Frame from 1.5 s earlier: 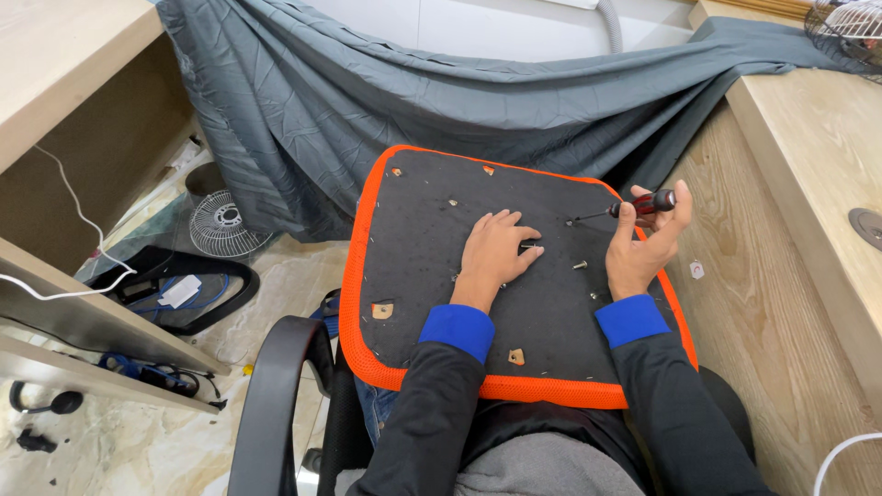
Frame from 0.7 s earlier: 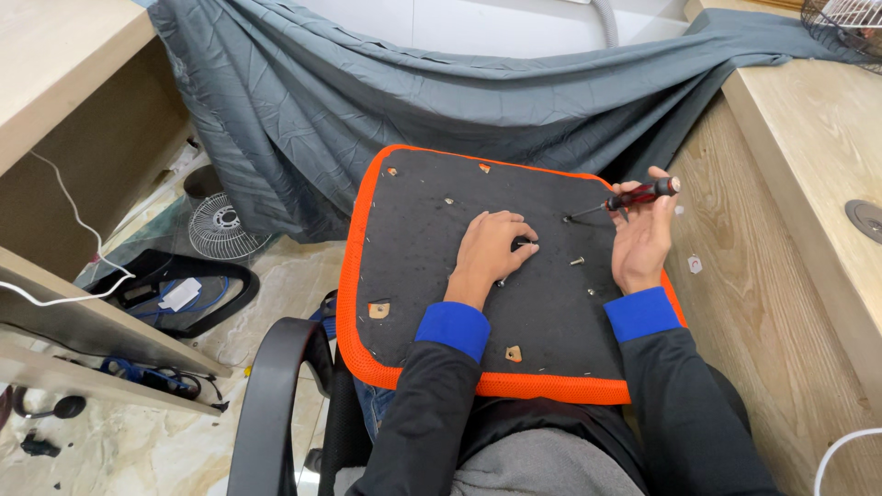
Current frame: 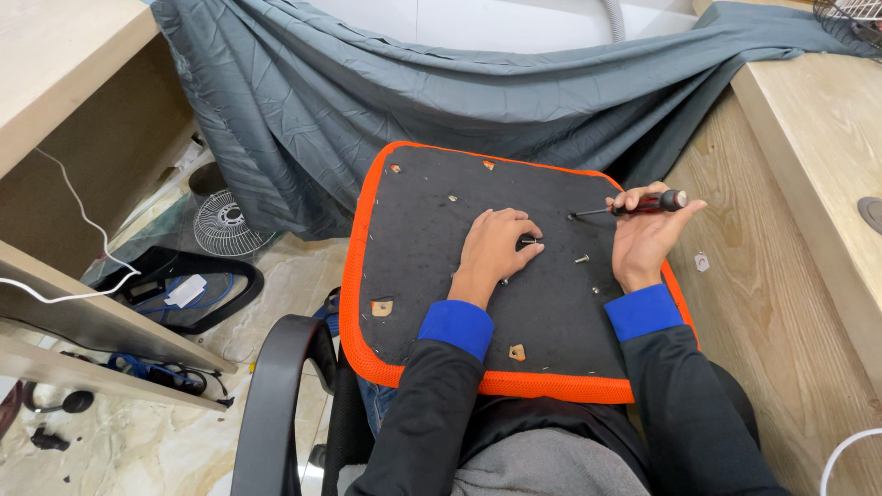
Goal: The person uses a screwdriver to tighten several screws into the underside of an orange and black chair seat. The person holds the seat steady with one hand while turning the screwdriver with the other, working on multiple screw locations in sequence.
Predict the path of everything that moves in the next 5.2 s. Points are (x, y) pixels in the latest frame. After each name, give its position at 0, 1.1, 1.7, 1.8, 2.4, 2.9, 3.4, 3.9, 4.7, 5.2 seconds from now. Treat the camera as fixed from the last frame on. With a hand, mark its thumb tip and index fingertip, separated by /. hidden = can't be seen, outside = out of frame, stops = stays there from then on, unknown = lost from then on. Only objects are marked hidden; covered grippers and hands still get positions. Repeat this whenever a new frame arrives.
red and black screwdriver: (637, 205) (624, 169) (613, 161) (614, 162) (628, 167) (627, 175) (634, 178) stops
right hand: (711, 205)/(649, 196) (685, 140)/(631, 151) (649, 132)/(621, 136) (656, 132)/(623, 141) (692, 140)/(640, 150) (681, 158)/(635, 159) (691, 164)/(637, 164) (705, 167)/(650, 166) (702, 173)/(647, 170) (696, 177)/(646, 172)

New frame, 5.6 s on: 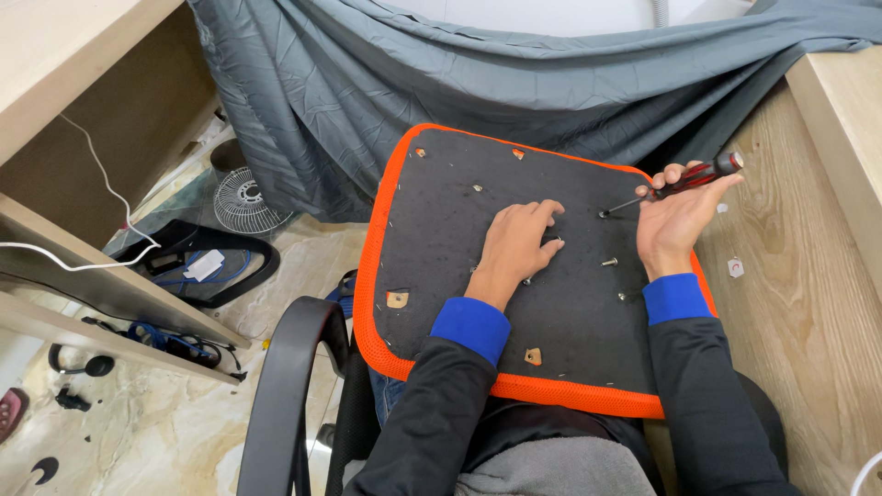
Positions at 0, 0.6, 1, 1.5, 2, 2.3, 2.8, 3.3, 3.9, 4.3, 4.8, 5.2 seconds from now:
left hand: (559, 243)/(559, 212) (549, 238)/(560, 221) (545, 237)/(559, 232) (552, 238)/(559, 228) (554, 240)/(560, 230) (555, 240)/(559, 231) (558, 243)/(562, 233) (555, 240)/(562, 234) (556, 239)/(559, 231) (545, 238)/(558, 231) (545, 237)/(558, 229) (540, 234)/(551, 223)
right hand: (745, 179)/(691, 171) (736, 177)/(687, 166) (735, 175)/(683, 169) (744, 180)/(692, 168) (675, 170)/(698, 156) (666, 179)/(729, 155) (677, 179)/(736, 153) (689, 183)/(727, 155) (690, 180)/(727, 154) (692, 181)/(730, 155) (674, 181)/(718, 158) (684, 182)/(722, 156)

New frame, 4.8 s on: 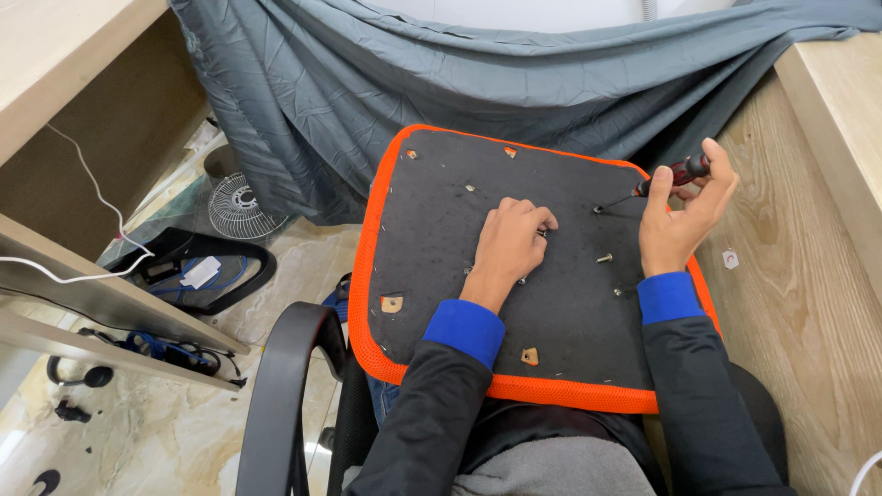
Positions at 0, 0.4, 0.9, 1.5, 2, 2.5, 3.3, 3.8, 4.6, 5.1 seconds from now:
left hand: (537, 235)/(551, 226) (533, 231)/(543, 220) (531, 233)/(545, 212) (510, 201)/(495, 159) (502, 207)/(456, 164) (510, 210)/(460, 170) (508, 207)/(468, 173) (504, 206)/(470, 175) (502, 205)/(473, 177) (484, 192)/(453, 168)
right hand: (664, 174)/(708, 149) (675, 174)/(712, 147) (665, 170)/(707, 145) (690, 174)/(730, 143) (696, 169)/(731, 143) (686, 167)/(726, 138) (684, 173)/(721, 146) (678, 166)/(724, 139) (676, 171)/(718, 136) (674, 162)/(722, 123)

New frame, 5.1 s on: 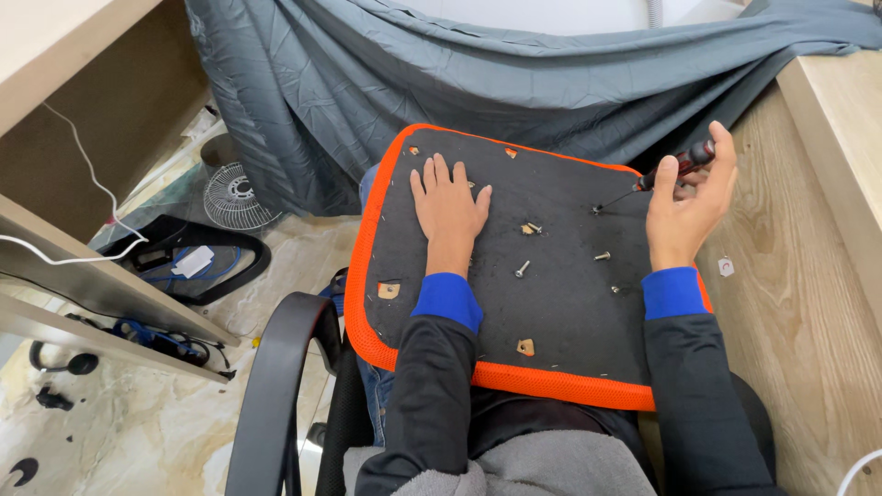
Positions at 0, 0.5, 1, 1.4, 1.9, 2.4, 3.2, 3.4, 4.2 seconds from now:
left hand: (485, 189)/(455, 164) (473, 190)/(456, 165) (478, 190)/(463, 166) (479, 193)/(464, 170) (483, 196)/(467, 173) stops
right hand: (671, 166)/(719, 129) (688, 167)/(731, 144) (723, 177)/(695, 160) (735, 184)/(692, 168) (718, 173)/(673, 161) (724, 169)/(676, 166) (721, 166)/(667, 161) (714, 167)/(674, 163) (721, 170)/(674, 164)

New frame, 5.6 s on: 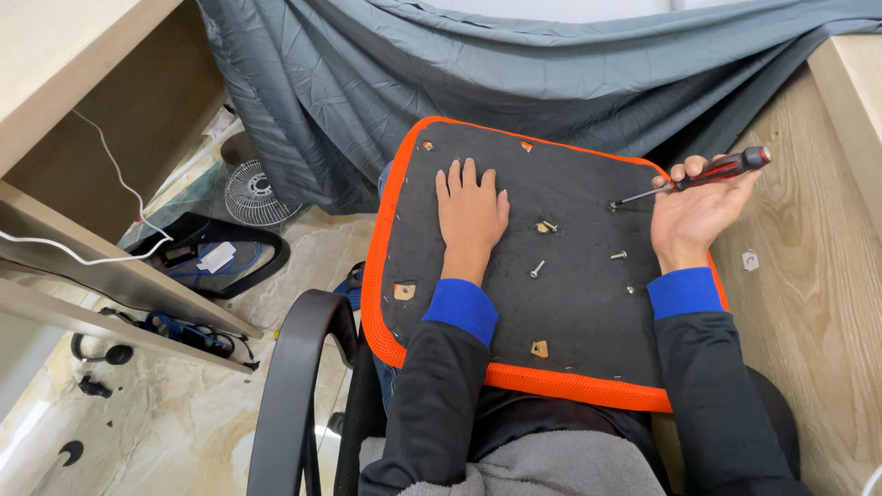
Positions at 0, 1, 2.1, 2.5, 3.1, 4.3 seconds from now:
left hand: (502, 195)/(487, 170) (502, 194)/(486, 171) (502, 195)/(487, 172) (503, 194)/(487, 172) (503, 195)/(489, 173) (504, 196)/(500, 195)
right hand: (763, 171)/(715, 161) (746, 165)/(703, 157) (691, 162)/(728, 136) (687, 163)/(715, 137) (693, 168)/(742, 141) (706, 165)/(704, 151)

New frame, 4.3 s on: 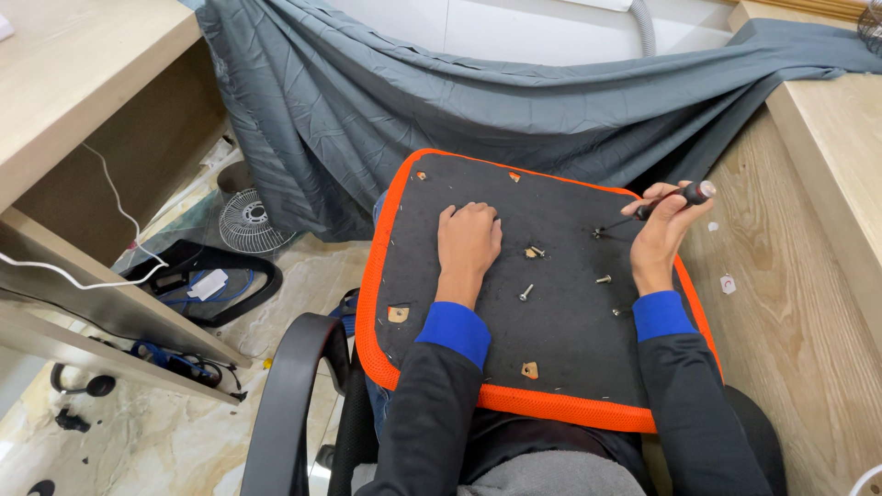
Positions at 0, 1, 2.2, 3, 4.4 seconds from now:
left hand: (496, 222)/(492, 220) (496, 223)/(493, 216) (496, 220)/(494, 212) (497, 222)/(494, 215) (538, 249)/(512, 215)
right hand: (682, 194)/(680, 182) (719, 197)/(675, 191) stops

